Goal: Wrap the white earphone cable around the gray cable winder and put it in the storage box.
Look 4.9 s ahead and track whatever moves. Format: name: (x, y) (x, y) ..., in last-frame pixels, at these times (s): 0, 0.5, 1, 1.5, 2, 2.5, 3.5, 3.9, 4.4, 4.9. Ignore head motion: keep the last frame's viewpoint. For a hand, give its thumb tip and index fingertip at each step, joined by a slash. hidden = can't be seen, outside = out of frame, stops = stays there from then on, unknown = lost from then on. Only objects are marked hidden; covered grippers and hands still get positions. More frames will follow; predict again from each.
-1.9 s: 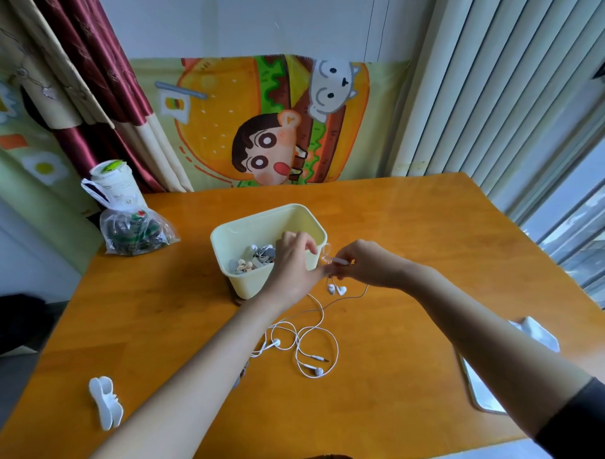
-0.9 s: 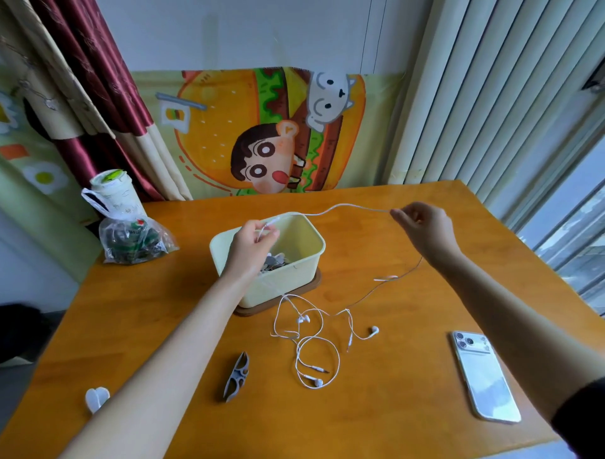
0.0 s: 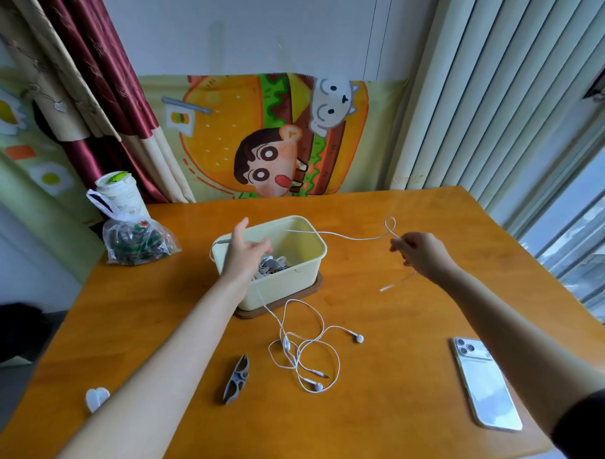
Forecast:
white wired earphones: (326, 237) (334, 271) (314, 263) (318, 266) (344, 302) (382, 300) (356, 354) (352, 358) (350, 363) (347, 367)
gray cable winder: (236, 379) (236, 379) (236, 379) (236, 379) (236, 379) (236, 379) (236, 379) (240, 367) (285, 328) (288, 323)
left hand: (266, 238)/(253, 217) (332, 260)/(336, 274) (305, 258)/(309, 266) (305, 256)/(308, 256) (330, 272)/(327, 271) (285, 306)/(288, 319) (253, 349)/(245, 336) (252, 376)/(247, 368) (304, 329)/(307, 321) (303, 325)/(303, 312)
right hand: (392, 238)/(390, 253) (346, 244)/(347, 270) (379, 263)/(375, 249) (339, 254)/(331, 268) (324, 273)/(319, 276) (408, 271)/(390, 270) (310, 320)/(309, 332) (304, 328)/(303, 337) (302, 313)/(306, 325) (300, 313)/(305, 321)

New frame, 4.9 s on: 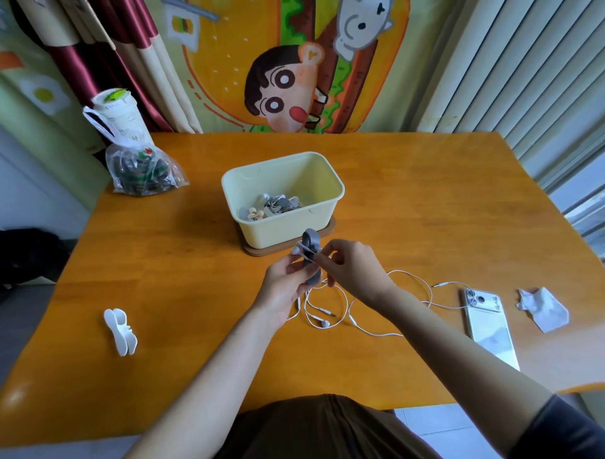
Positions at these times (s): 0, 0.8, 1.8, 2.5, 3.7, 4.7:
left hand: (316, 265)/(317, 252) (320, 257)/(328, 247) (309, 251)/(317, 237) (318, 252)/(324, 248) (310, 252)/(320, 249) (318, 255)/(329, 251)
right hand: (314, 252)/(319, 261) (326, 244)/(330, 248) (326, 248)/(326, 253) (328, 249)/(332, 261) (326, 255)/(323, 260) (327, 250)/(322, 252)

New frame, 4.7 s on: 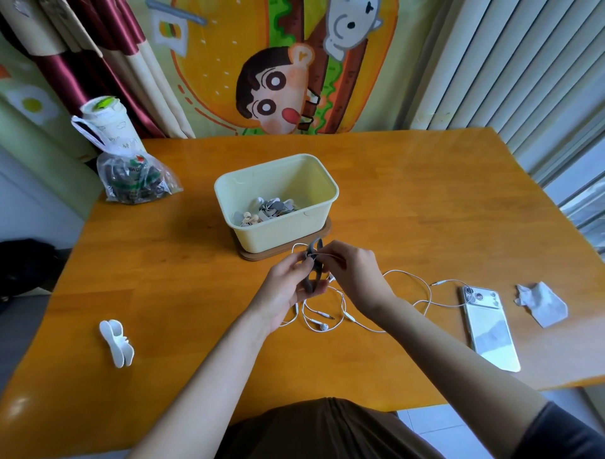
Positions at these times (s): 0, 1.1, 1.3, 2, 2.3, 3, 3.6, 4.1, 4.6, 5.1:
white wired earphones: (350, 308) (351, 312) (351, 312) (359, 303) (358, 307) (375, 287) (365, 289) (346, 306) (380, 298) (376, 295)
gray cable winder: (314, 264) (313, 259) (312, 251) (307, 243) (310, 246) (316, 265) (319, 265) (300, 243) (296, 247) (325, 281)
left hand: (313, 259)/(325, 255) (309, 256)/(315, 252) (327, 262)/(325, 242) (306, 248)/(318, 243) (313, 247)/(321, 245) (315, 263)/(323, 260) (320, 261)/(330, 255) (299, 242)/(308, 236) (295, 246)/(299, 241) (324, 277)/(333, 274)
right hand: (322, 254)/(318, 256) (320, 253)/(313, 263) (324, 242)/(316, 254) (315, 247)/(309, 243) (317, 248)/(310, 244) (333, 245)/(329, 239) (335, 235)/(335, 231) (319, 257)/(315, 265) (306, 278)/(304, 283) (336, 255)/(337, 253)

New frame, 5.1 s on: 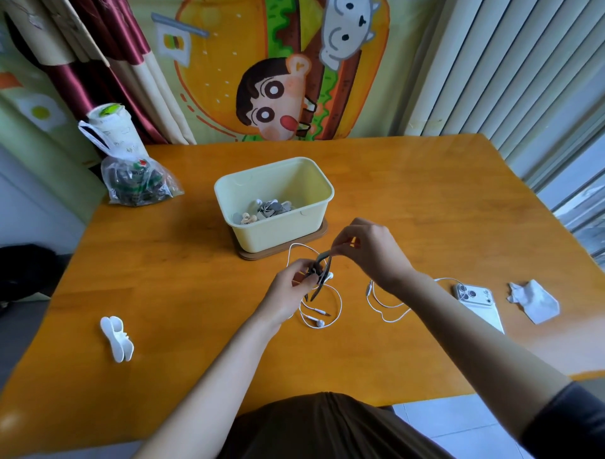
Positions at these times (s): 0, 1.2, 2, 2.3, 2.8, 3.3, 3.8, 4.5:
white wired earphones: (369, 287) (339, 294) (340, 271) (338, 265) (316, 250) (344, 272) (345, 267) (342, 262)
gray cable winder: (320, 274) (292, 262) (315, 274) (314, 252) (297, 222) (321, 268) (334, 255) (329, 238)
left hand: (319, 271)/(327, 267) (294, 264)/(294, 251) (315, 274)/(323, 269) (312, 256)/(321, 245) (297, 224)/(298, 215) (318, 271)/(325, 261) (336, 263)/(341, 251) (332, 242)/(332, 235)
right hand: (330, 249)/(331, 247) (309, 267)/(305, 271) (325, 246)/(323, 253) (322, 243)/(321, 260) (311, 242)/(306, 253) (343, 242)/(341, 246) (348, 238)/(348, 251) (348, 261)/(343, 270)

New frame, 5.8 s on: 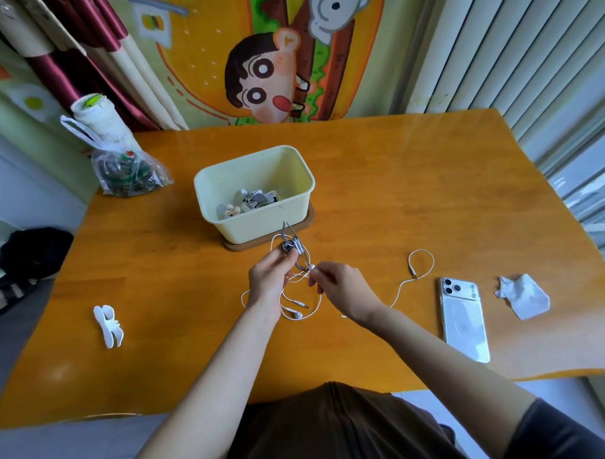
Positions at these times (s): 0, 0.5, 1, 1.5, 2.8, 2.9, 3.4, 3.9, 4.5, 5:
white wired earphones: (308, 263) (284, 277) (265, 303) (264, 283) (307, 286) (304, 277) (271, 251) (281, 272) (289, 255) (275, 262)
gray cable winder: (294, 246) (276, 285) (259, 311) (257, 278) (304, 286) (302, 278) (269, 251) (278, 272) (288, 254) (273, 259)
left hand: (296, 249)/(296, 244) (274, 288)/(280, 280) (256, 316)/(266, 303) (256, 284)/(262, 272) (302, 293)/(309, 277) (301, 283)/(306, 267) (269, 256)/(271, 248) (280, 276)/(280, 265) (286, 261)/(291, 248) (273, 266)/(272, 254)
right hand: (312, 268)/(311, 286) (290, 259)/(286, 274) (276, 277)/(275, 288) (272, 284)/(267, 303) (314, 256)/(313, 266) (310, 260)/(309, 274) (289, 272)/(284, 290) (295, 245)/(290, 260) (305, 257)/(302, 273) (277, 277)/(274, 292)

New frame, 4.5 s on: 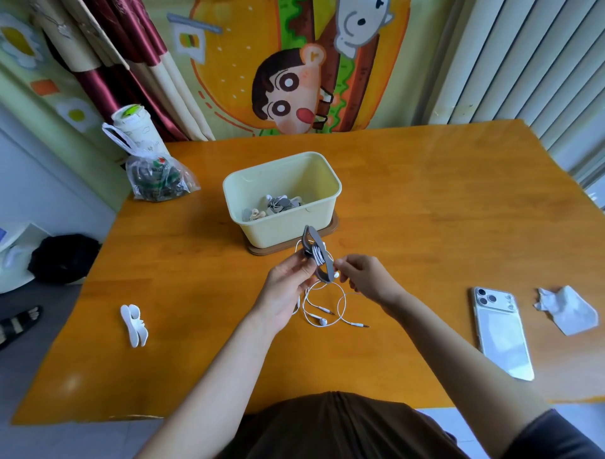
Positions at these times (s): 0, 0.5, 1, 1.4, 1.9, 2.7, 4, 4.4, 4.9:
white wired earphones: (319, 255) (304, 263) (320, 280) (325, 283) (297, 255) (329, 296) (312, 259) (318, 277) (322, 282)
gray cable winder: (318, 254) (301, 261) (318, 280) (324, 283) (295, 253) (327, 296) (310, 259) (316, 275) (324, 284)
left hand: (316, 261)/(321, 247) (300, 267)/(299, 256) (319, 283)/(324, 270) (323, 284)/(330, 271) (295, 261)/(297, 248) (320, 301)/(327, 284) (308, 263)/(315, 257) (309, 279)/(312, 263) (318, 286)/(325, 271)
right hand: (334, 258)/(331, 274) (306, 277)/(303, 293) (329, 249)/(328, 264) (328, 256)/(332, 266) (319, 285)/(315, 301) (350, 264)/(345, 273) (327, 293)/(322, 296) (333, 281)/(328, 285) (340, 265)/(342, 266)

